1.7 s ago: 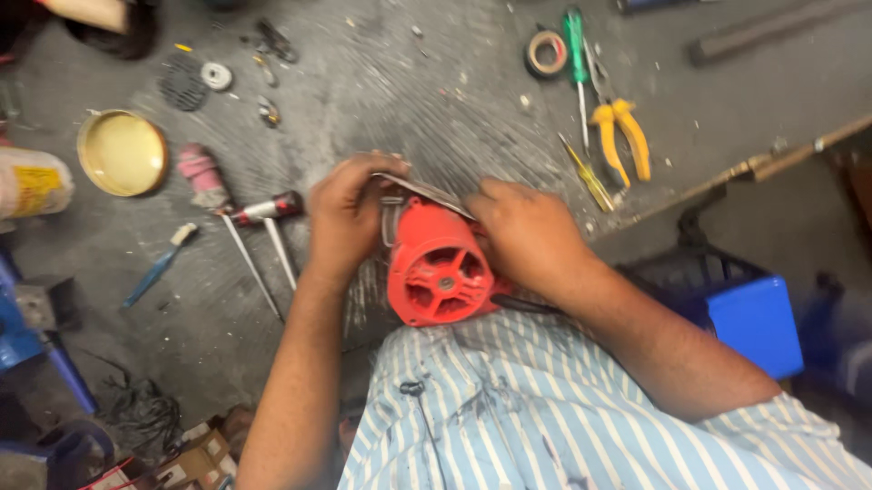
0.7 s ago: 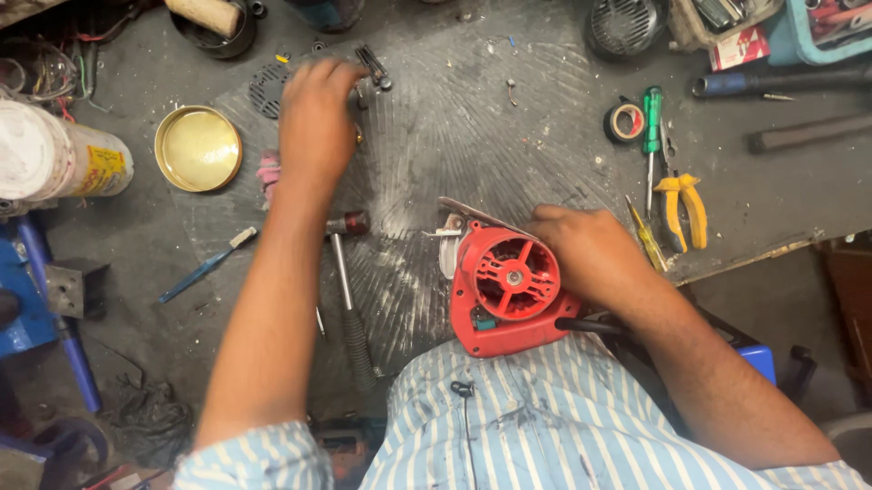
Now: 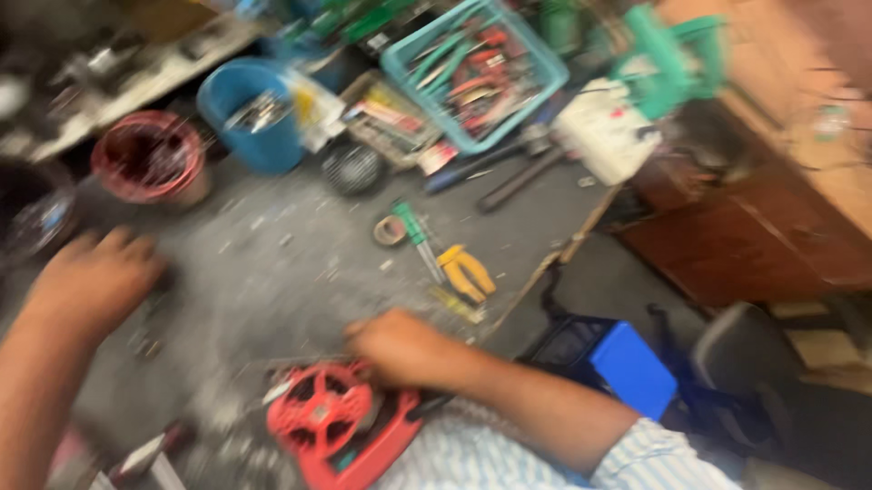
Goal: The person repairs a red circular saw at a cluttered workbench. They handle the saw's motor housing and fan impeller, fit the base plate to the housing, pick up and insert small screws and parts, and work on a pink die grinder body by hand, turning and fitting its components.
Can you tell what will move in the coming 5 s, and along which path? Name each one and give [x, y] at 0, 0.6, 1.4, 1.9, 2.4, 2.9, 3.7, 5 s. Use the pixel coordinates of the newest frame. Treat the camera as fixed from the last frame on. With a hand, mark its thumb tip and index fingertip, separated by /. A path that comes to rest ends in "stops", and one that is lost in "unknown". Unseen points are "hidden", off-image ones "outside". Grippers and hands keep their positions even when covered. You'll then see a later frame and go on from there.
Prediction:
red circular saw: [334, 422] [331, 402] [339, 412] [339, 412] [339, 412] [339, 412] [336, 418] [327, 413]
bunch of long dark screws: [138, 285] [139, 284] [334, 482] [376, 364] [380, 357] [371, 354] [269, 441] hidden
left hand: [144, 277]/[156, 271] [145, 284]/[149, 269] outside/[336, 468] [309, 474]/[292, 447] [315, 457]/[307, 460] [307, 476]/[311, 450] [264, 445]/[247, 443] [276, 420]/[272, 392]
right hand: [367, 380]/[367, 360] [370, 385]/[357, 359] [370, 481]/[350, 479] [392, 376]/[388, 358] [373, 372]/[377, 362] [364, 372]/[367, 359] [372, 379]/[364, 368] [371, 382]/[358, 361]

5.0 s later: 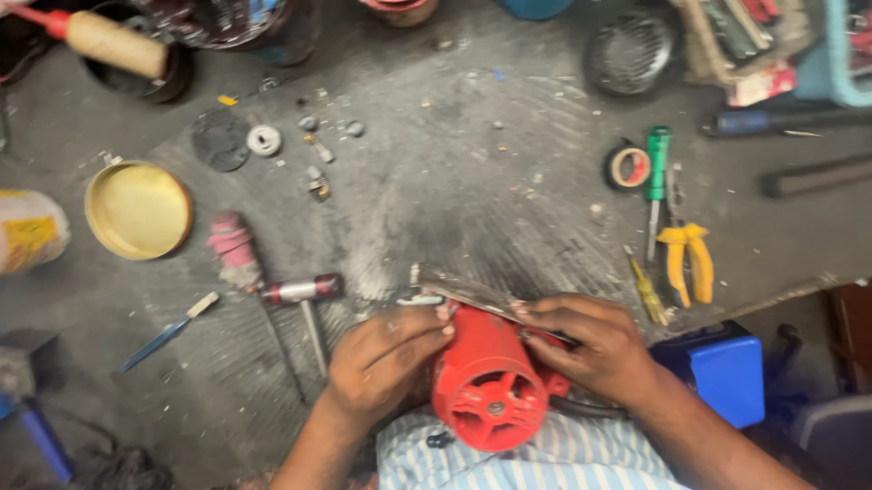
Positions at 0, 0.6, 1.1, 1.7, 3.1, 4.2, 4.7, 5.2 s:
red circular saw: [488, 374] [499, 380] [498, 394] [476, 417] outside [486, 487] [497, 463] [492, 437]
pink-handled screwdriver: [240, 261] [240, 261] [240, 261] [132, 406] [503, 421] [474, 421] [472, 432] [476, 437]
left hand: [434, 352]/[444, 329] [442, 329]/[460, 309] [299, 343]/[263, 344] [333, 415]/[343, 408] [463, 471]/[458, 469] [453, 435]/[458, 432] [457, 430]/[450, 426] [474, 441]/[461, 437]
right hand: [528, 340]/[527, 314] [532, 341]/[523, 308] [534, 400]/[564, 323] [461, 420]/[482, 339] outside outside outside outside/[501, 486]

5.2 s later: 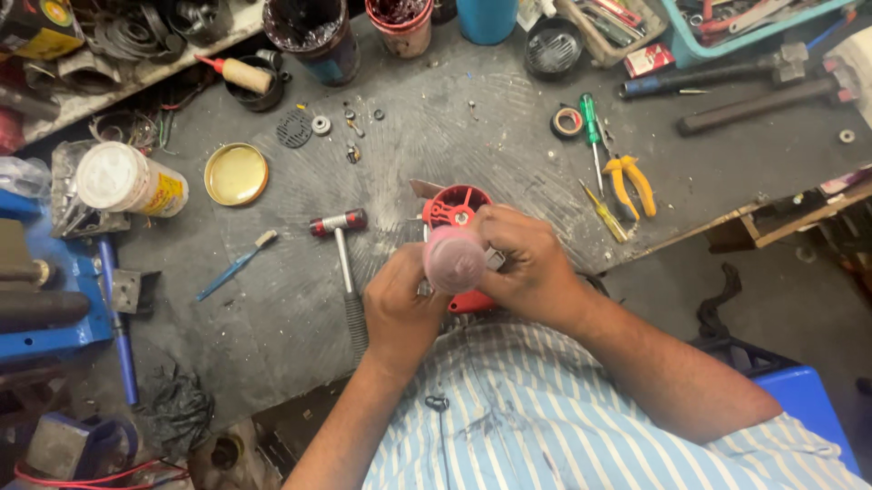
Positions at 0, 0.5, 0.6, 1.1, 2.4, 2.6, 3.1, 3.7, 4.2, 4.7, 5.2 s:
red circular saw: [456, 225] [449, 226] [447, 219] [435, 210] [463, 229] [464, 234] [461, 233] [457, 233] [455, 235] [441, 200] [441, 199]
pink-handled screwdriver: [454, 260] [442, 277] [444, 274] [420, 282] [452, 270] [455, 276] [437, 247] [440, 277] [444, 299] [430, 259] [445, 255]
left hand: [454, 270]/[441, 253] [451, 288]/[448, 268] [449, 281]/[440, 260] [497, 316]/[448, 255] [472, 293]/[440, 257] [443, 242]/[472, 268] [442, 257]/[459, 230] [452, 294]/[446, 255] [464, 303]/[426, 285] [483, 267]/[446, 242] [479, 311]/[473, 239]
right hand: [452, 269]/[463, 254] [460, 273]/[451, 264] [456, 273]/[454, 261] [440, 275]/[457, 255] [459, 277]/[479, 166] [461, 275]/[465, 183] [466, 266]/[462, 188] [475, 265]/[458, 201] [478, 263]/[462, 200] [478, 275]/[444, 233] [455, 280]/[445, 257]

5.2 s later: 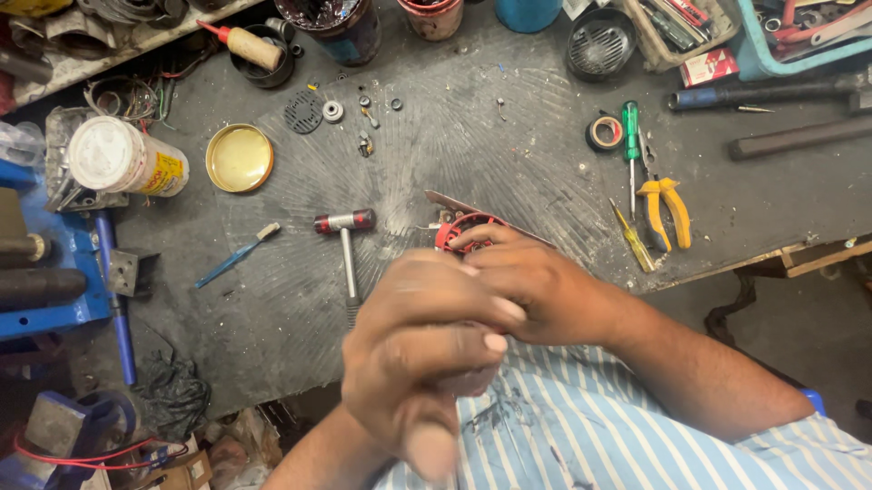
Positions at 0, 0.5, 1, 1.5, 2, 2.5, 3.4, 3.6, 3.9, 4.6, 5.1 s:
red circular saw: [461, 234] [455, 252] [452, 251] [452, 232] [450, 243] [488, 271] [463, 220] [480, 342] [449, 345] [475, 338] [469, 351]
pink-handled screwdriver: [463, 365] [433, 390] [473, 392] [458, 342] [456, 401] [461, 293] [471, 322] [474, 333] [470, 337] [418, 352] [429, 359]
left hand: [499, 459]/[497, 340] [452, 402]/[479, 385] [457, 365]/[517, 374] [442, 398]/[475, 298] [411, 481]/[538, 334] [479, 324]/[431, 278] [474, 314]/[459, 277] [485, 309]/[458, 251] [468, 297]/[487, 251] [474, 300]/[487, 263] [476, 301]/[482, 272]
right hand: [468, 327]/[459, 303] [472, 321]/[461, 305] [464, 322]/[456, 288] [457, 321]/[450, 289] [460, 314]/[451, 283] [523, 325]/[482, 224] [423, 465]/[412, 418] [506, 425]/[492, 402] [387, 357]/[421, 319] [387, 332]/[398, 304] [398, 353]/[428, 303]

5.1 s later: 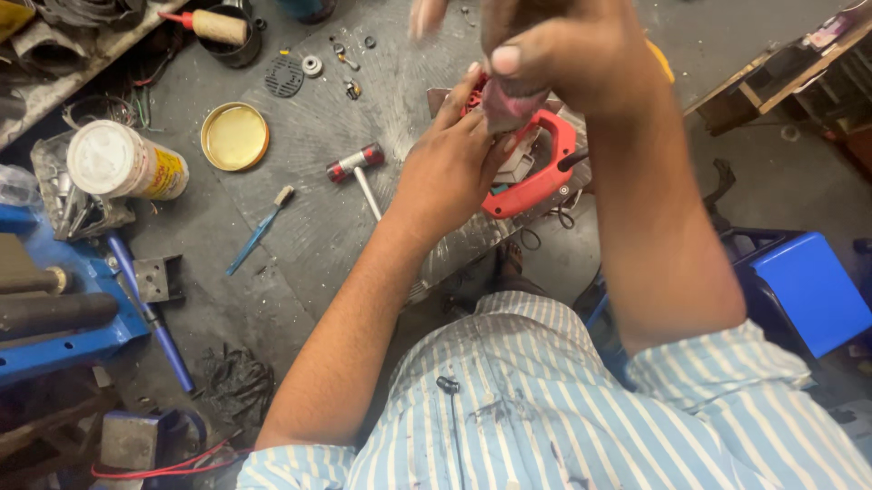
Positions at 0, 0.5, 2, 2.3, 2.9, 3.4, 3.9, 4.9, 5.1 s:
red circular saw: [525, 166] [492, 169] [501, 103] [497, 95] [541, 153] [492, 97] [480, 83] [467, 73] [457, 77]
pink-handled screwdriver: [511, 98] [502, 77] hidden hidden [535, 17] [531, 35] [528, 53] [544, 18] [548, 10]
left hand: [511, 140]/[508, 115] [481, 143]/[458, 37] [578, 16]/[584, 49] [585, 34]/[574, 73] outside/[550, 10] [581, 32]/[591, 54] [557, 46]/[550, 50] [553, 28]/[561, 31] outside
right hand: [494, 55]/[490, 71] [492, 103]/[493, 36] [514, 129]/[482, 66] [508, 120]/[482, 68] [506, 123]/[480, 67] [505, 120]/[479, 65] [511, 155]/[476, 78] [509, 120]/[478, 68] [504, 143]/[474, 88]

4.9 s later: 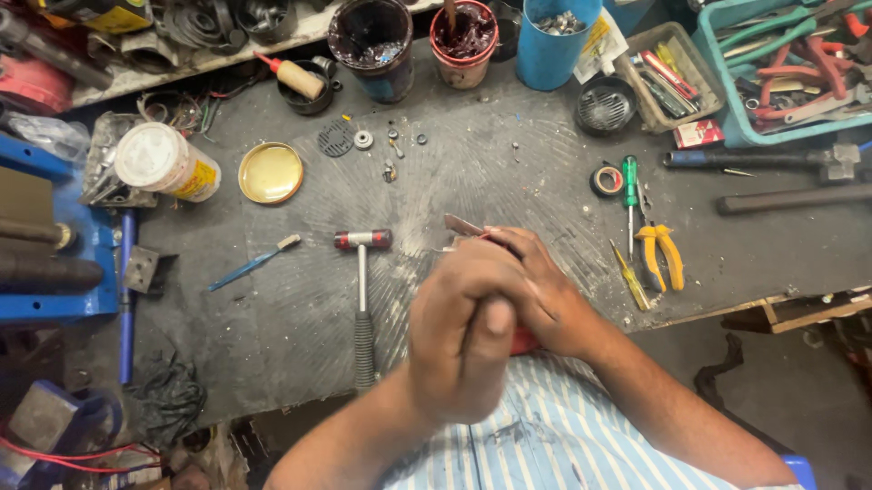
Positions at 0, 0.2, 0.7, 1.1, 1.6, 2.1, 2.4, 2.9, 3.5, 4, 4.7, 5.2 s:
red circular saw: [477, 237] [467, 236] [480, 244] [481, 254] [483, 250] [479, 254] [474, 240] [489, 262] [480, 257] [489, 263] [489, 265] [470, 238]
pink-handled screwdriver: [497, 327] [500, 326] [487, 332] [478, 337] [479, 329] [484, 340] [492, 340] [488, 353] [504, 339] [484, 351] [487, 362] hidden
left hand: [511, 323]/[529, 309] [529, 316]/[536, 303] [491, 341]/[501, 348] [526, 335]/[533, 342] [550, 353]/[557, 348] [511, 322]/[527, 335] [523, 317]/[536, 306] [542, 359]/[553, 358] [551, 317]/[547, 315] [537, 364]/[546, 375] [515, 369]/[522, 377] [536, 285]/[545, 297]
right hand: [500, 291]/[491, 233] [488, 309]/[480, 251] [497, 290]/[490, 237] [494, 308]/[490, 239] [487, 307]/[487, 234] [493, 300]/[489, 237] [484, 315]/[484, 238] [489, 310]/[488, 239] [490, 314]/[488, 239] [486, 315]/[486, 239] [489, 307]/[487, 238] [493, 300]/[483, 246]

